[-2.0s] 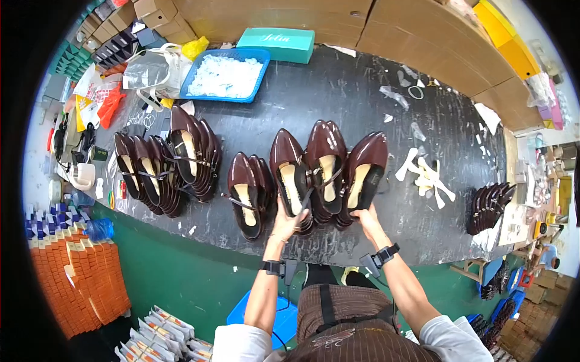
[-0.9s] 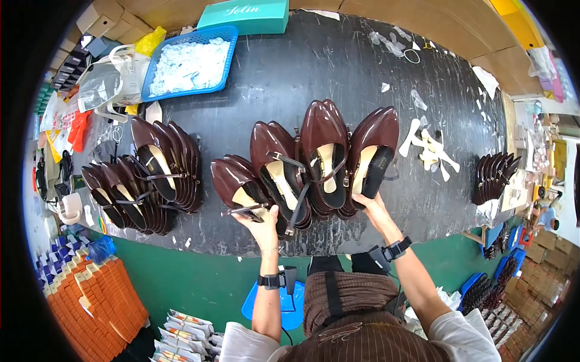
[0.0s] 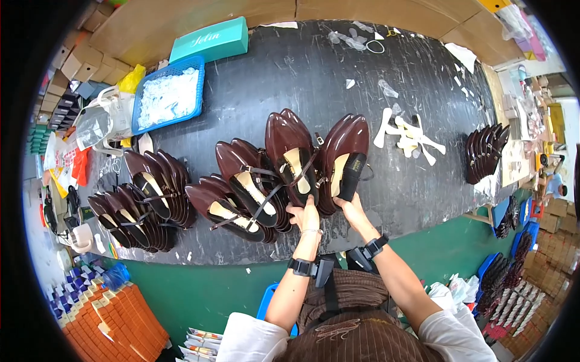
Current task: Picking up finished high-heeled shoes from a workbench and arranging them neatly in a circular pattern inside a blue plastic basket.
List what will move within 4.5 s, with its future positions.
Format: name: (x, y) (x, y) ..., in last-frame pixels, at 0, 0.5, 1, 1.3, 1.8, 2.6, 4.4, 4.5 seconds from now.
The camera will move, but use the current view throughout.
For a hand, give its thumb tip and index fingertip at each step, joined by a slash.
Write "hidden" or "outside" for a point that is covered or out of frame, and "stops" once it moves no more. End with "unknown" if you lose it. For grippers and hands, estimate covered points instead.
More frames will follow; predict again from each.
stack of nested burgundy shoes: (344, 161) (376, 206) (375, 210) (431, 249) (462, 284) (488, 295) (538, 208) (538, 207)
stack of nested burgundy shoes: (293, 158) (337, 206) (318, 203) (370, 231) (470, 226) (523, 216) (536, 156) (536, 156)
left hand: (313, 194)/(288, 203) (349, 240)/(340, 231) (313, 241)/(314, 231) (373, 225)/(374, 217) (457, 235)/(449, 240) (513, 220)/(508, 221) (526, 161)/(525, 162) (527, 161)/(526, 161)
right hand: (335, 198)/(338, 187) (368, 237)/(372, 225) (377, 243)/(377, 223) (428, 275)/(425, 264) (455, 291)/(454, 287) (489, 296)/(488, 289) (539, 213)/(537, 211) (539, 212)/(537, 210)

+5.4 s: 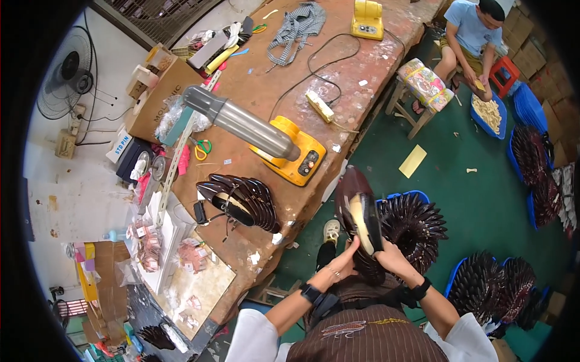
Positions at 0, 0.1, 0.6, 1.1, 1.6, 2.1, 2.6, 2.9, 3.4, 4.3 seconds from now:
stack of nested burgundy shoes: (360, 220) (353, 217) (328, 224) (349, 219) (356, 196) (350, 178) (345, 177) (339, 178) (324, 180) (297, 194)
left hand: (354, 238)/(362, 242) (353, 243)/(362, 238) (342, 261)/(348, 248) (342, 231)/(358, 229) (343, 207)/(363, 208) (339, 187)/(361, 186) (331, 184)/(359, 184) (329, 190)/(352, 183) (316, 192)/(340, 182) (293, 209)/(313, 196)
right hand: (377, 254)/(376, 236) (375, 251)/(378, 231) (353, 272)/(368, 239) (385, 249)/(392, 229) (383, 225)/(397, 202) (380, 192)/(392, 178) (376, 191)/(388, 176) (371, 181)/(380, 170) (352, 175)/(362, 166) (313, 188)/(332, 186)

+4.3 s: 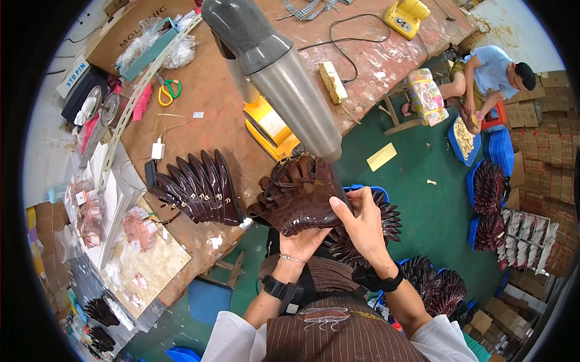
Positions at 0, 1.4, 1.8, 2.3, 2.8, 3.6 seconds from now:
stack of nested burgundy shoes: (299, 195) (360, 187) (334, 188) (310, 189) (291, 199) (347, 225)
left hand: (286, 208)/(313, 196) (337, 192)/(365, 197) (311, 194)/(343, 193) (287, 197)/(323, 193) (267, 210)/(297, 205) (322, 259)/(326, 244)
right hand: (335, 201)/(350, 198) (399, 216)/(401, 221) (377, 211)/(385, 214) (356, 206)/(364, 208) (328, 218)/(337, 217) (338, 257)/(341, 252)

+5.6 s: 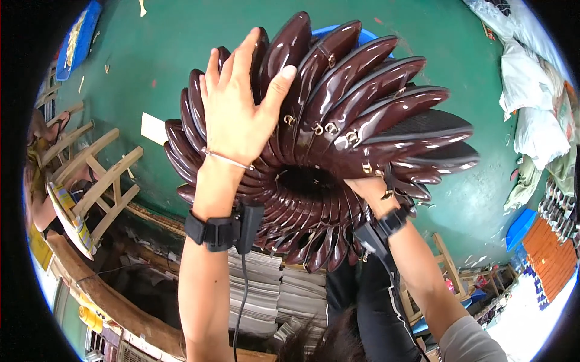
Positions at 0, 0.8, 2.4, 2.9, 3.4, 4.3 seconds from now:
left hand: (288, 80)/(249, 40) (383, 361)/(375, 349) outside/(299, 356) outside outside outside
right hand: (334, 165)/(333, 153) (386, 307)/(388, 302) outside outside outside outside

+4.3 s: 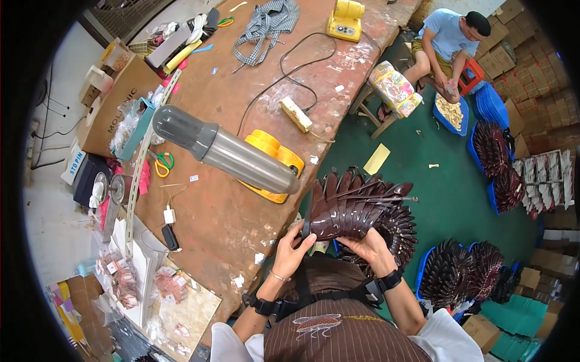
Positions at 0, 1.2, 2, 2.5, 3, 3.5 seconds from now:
stack of nested burgundy shoes: (352, 206) (321, 205) (297, 213) (284, 221) (287, 225) (345, 205)
left hand: (313, 237)/(306, 222) (287, 247)/(289, 239) (274, 257)/(272, 254) (265, 265)/(264, 264) (268, 270)/(264, 269) (310, 254)/(302, 237)
right hand: (353, 221)/(344, 218) (337, 227)/(326, 217) (319, 227)/(309, 223) (307, 232)/(294, 230) (306, 235)/(295, 236) (355, 229)/(346, 221)

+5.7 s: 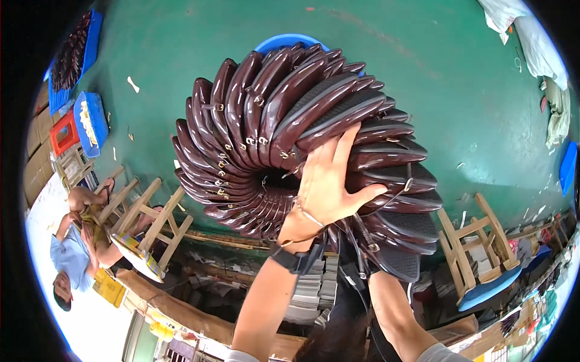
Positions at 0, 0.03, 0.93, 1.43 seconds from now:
left hand: (384, 186)/(361, 124) (377, 185)/(355, 123) (378, 304)/(361, 285) (374, 297)/(366, 279)
right hand: (353, 222)/(339, 218) (353, 220)/(340, 216) (336, 202)/(324, 185) (373, 248)/(365, 254)

